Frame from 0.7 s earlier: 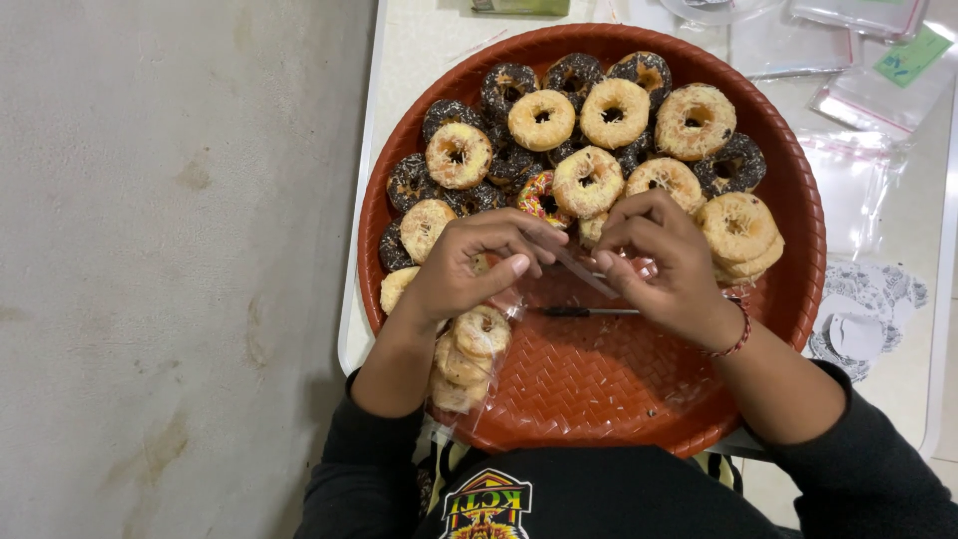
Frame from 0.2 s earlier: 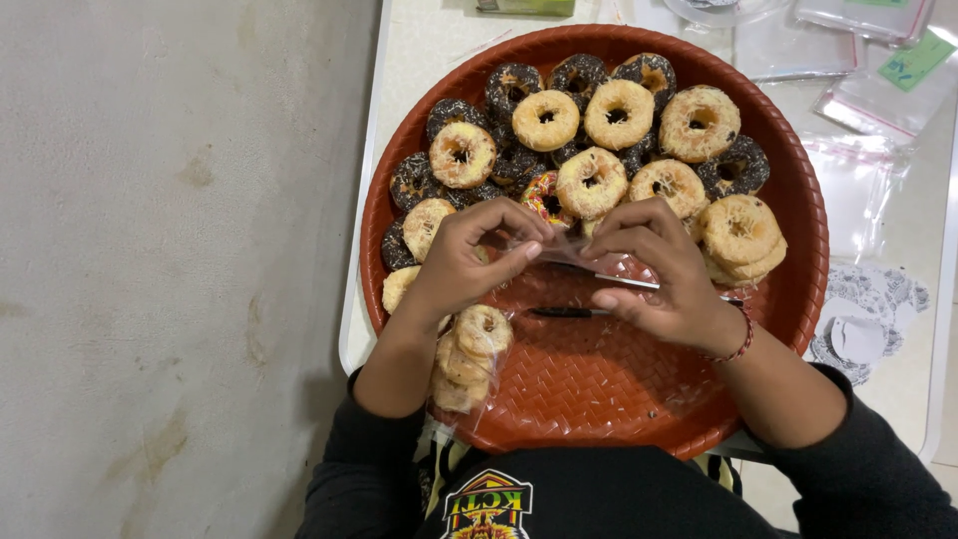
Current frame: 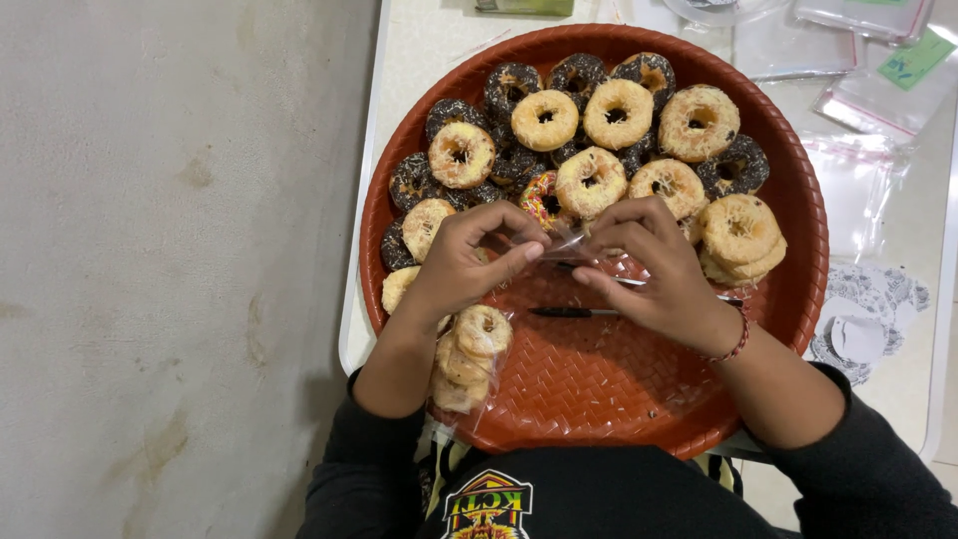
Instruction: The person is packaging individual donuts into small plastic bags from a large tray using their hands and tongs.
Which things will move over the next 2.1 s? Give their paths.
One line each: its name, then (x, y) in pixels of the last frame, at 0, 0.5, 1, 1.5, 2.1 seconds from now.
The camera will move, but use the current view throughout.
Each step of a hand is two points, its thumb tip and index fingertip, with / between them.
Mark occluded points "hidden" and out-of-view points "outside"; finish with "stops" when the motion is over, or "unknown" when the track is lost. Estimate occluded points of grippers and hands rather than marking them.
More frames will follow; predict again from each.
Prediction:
small clear plastic bag: (566, 249) (551, 259) (535, 286) (540, 268) (596, 232)
left hand: (544, 253)/(541, 243) (546, 251)/(544, 230) (546, 240)/(556, 240) (521, 235)/(546, 208) (532, 236)/(530, 228)
right hand: (579, 271)/(587, 248) (586, 273)/(586, 268) (599, 329)/(554, 306) (574, 278)/(575, 270) (598, 247)/(585, 229)

